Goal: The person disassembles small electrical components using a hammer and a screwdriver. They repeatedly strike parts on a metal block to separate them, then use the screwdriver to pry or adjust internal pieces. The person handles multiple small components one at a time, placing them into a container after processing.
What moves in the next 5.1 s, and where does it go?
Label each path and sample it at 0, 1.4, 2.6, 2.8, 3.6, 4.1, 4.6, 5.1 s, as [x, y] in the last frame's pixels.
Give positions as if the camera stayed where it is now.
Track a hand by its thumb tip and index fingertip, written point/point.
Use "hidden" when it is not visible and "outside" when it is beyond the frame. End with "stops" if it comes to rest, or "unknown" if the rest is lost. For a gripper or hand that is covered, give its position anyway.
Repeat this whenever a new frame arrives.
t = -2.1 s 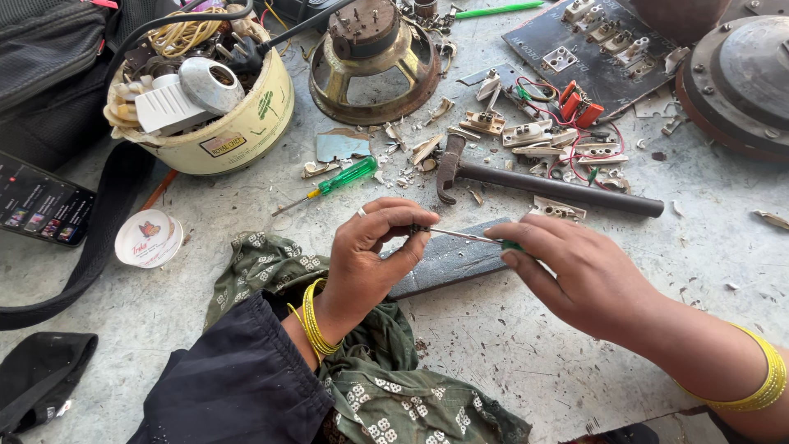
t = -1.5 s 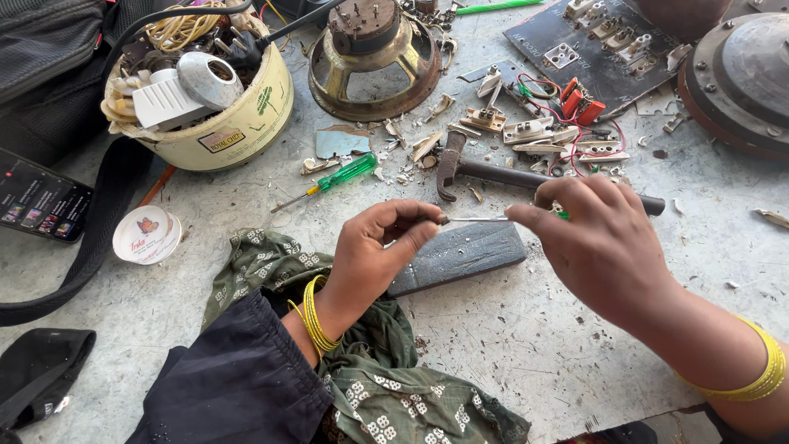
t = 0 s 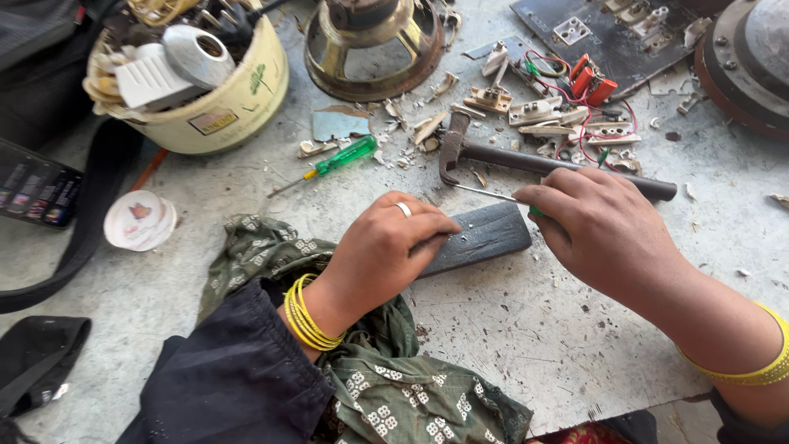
green-handled screwdriver with plain steel shaft: [523, 202] [541, 204] [546, 181] [551, 181] [561, 188] [556, 190] [557, 190] [547, 192]
left hand: [446, 240]/[455, 228] [390, 32]/[390, 17] [446, 227]/[441, 219] [442, 165]/[438, 160] [396, 20]/[399, 4] [389, 15]/[385, 4] [384, 23]/[385, 14] [320, 153]/[328, 143]
right hand: [540, 222]/[523, 196] [542, 228]/[518, 196] [552, 210]/[537, 183] [556, 210]/[538, 182] [561, 214]/[539, 180] [559, 217]/[537, 183] [560, 215]/[538, 185] [548, 215]/[535, 188]

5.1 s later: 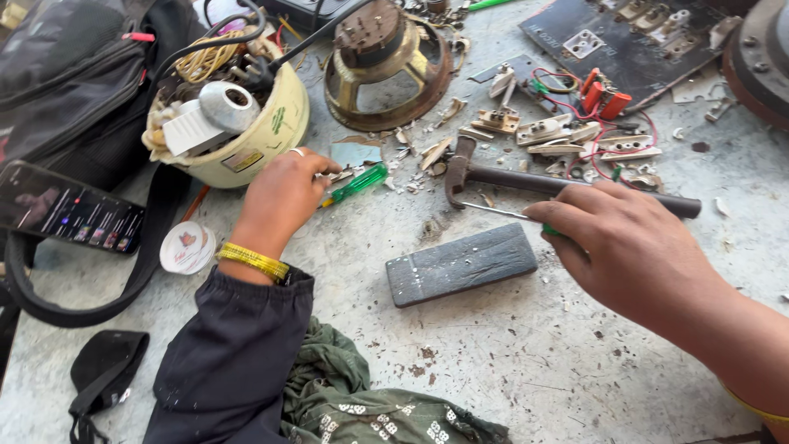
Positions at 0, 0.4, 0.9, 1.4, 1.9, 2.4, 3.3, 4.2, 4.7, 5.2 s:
green-handled screwdriver with plain steel shaft: [536, 221] [561, 221] [575, 226] [586, 229] stops
small brass terminal with screws: [427, 229] [427, 229] [434, 227] [447, 267] [463, 279] [489, 301] [495, 267] [473, 280] stops
left hand: [329, 186]/[337, 175] [356, 177]/[356, 166] [431, 228]/[440, 214] [437, 273]/[441, 259] [454, 303]/[463, 273] [468, 294]/[486, 294] [455, 280]/[472, 266] [373, 61]/[362, 61] [354, 51]/[346, 51] [380, 68]/[375, 49]
right hand: [548, 241]/[534, 212] [567, 234]/[564, 210] [571, 239]/[579, 204] [559, 196]/[554, 162] [497, 285]/[491, 270] [492, 318]/[491, 300] [516, 268]/[520, 262] [518, 262]/[509, 241] stops

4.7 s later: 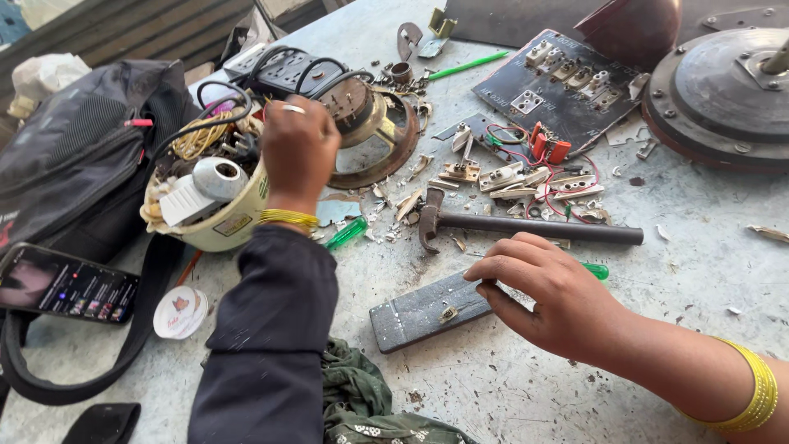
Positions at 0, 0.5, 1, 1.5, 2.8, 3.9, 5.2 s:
dark claw hammer: [524, 227] [524, 227] [524, 227] [524, 227] [524, 227] [514, 218] [544, 238]
small brass terminal with screws: [449, 313] [449, 313] [449, 313] [449, 313] [449, 313] [436, 301] hidden
left hand: [326, 119]/[319, 119] [350, 131]/[344, 115] [337, 110]/[334, 106] [333, 112]/[334, 106] [352, 95]/[341, 74] [421, 310]/[412, 305] [398, 299]/[398, 269]
right hand: [486, 295]/[473, 276] [487, 291]/[474, 275] [493, 288]/[484, 269] [494, 277]/[483, 257] [500, 294]/[481, 274] [496, 235]/[485, 199] [536, 256]/[507, 212]

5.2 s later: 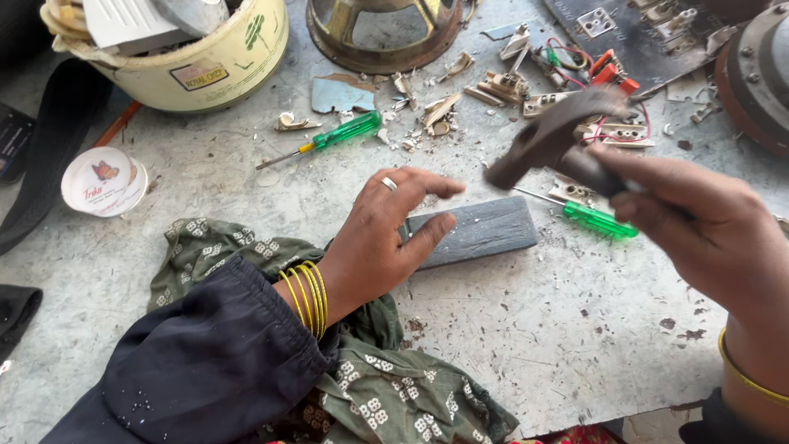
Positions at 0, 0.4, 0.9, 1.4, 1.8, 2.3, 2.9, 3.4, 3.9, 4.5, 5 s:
dark claw hammer: [623, 191] [698, 109] [671, 124] [558, 221] [553, 238] [563, 209] [597, 169] [592, 183] stops
small brass terminal with screws: hidden hidden hidden [444, 229] [444, 229] [444, 229] [449, 223] hidden hidden hidden [481, 236]
left hand: [450, 223]/[455, 189] [472, 186]/[485, 163] [544, 85]/[536, 81] [426, 226]/[434, 198] [401, 218]/[423, 178] [424, 234]/[439, 199] [443, 234]/[445, 219] outside outside outside [471, 241]/[474, 222]
right hand: [617, 207]/[602, 153] [693, 112]/[695, 66] [665, 131]/[665, 90] [550, 236]/[535, 187] [530, 261]/[500, 210] [548, 228]/[529, 188] [569, 177]/[564, 143] [582, 177]/[584, 136] [582, 176]/[584, 132] [584, 178]/[585, 136] [512, 255]/[504, 219]

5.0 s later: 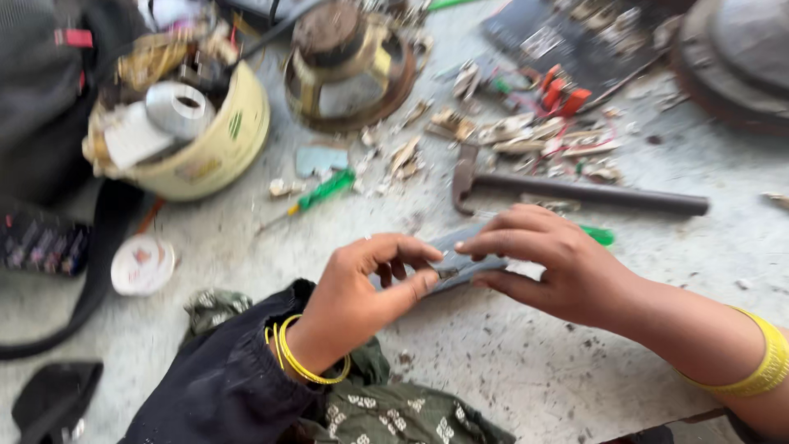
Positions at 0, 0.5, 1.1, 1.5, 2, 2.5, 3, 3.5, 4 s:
small brass terminal with screws: [446, 270] [449, 308] [455, 307] hidden hidden hidden hidden hidden hidden
left hand: [432, 278]/[435, 259] [428, 318]/[428, 298] [437, 321]/[431, 304] [414, 296]/[418, 285] [409, 292]/[414, 277] [354, 81]/[353, 60] [338, 41]/[334, 26] [349, 97]/[347, 90] [404, 116]/[376, 96]
right hand: [481, 285]/[465, 252] [469, 324]/[461, 304] [472, 314]/[466, 295] [479, 279]/[463, 255] [504, 226]/[499, 201] [518, 218]/[508, 191] [527, 217]/[512, 189] stops

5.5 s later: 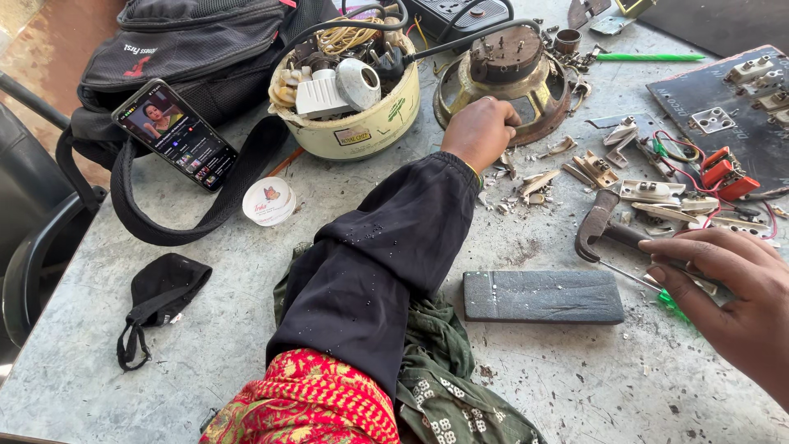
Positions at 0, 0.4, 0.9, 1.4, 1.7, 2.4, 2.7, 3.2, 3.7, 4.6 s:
left hand: [514, 130]/[516, 125] [512, 128]/[515, 123] [520, 118]/[522, 114] [528, 141]/[509, 132] [528, 131]/[507, 125] [544, 132]/[539, 68] [542, 126]/[538, 74] [537, 121]/[541, 67] [526, 83]/[538, 63] [494, 81]/[504, 60]

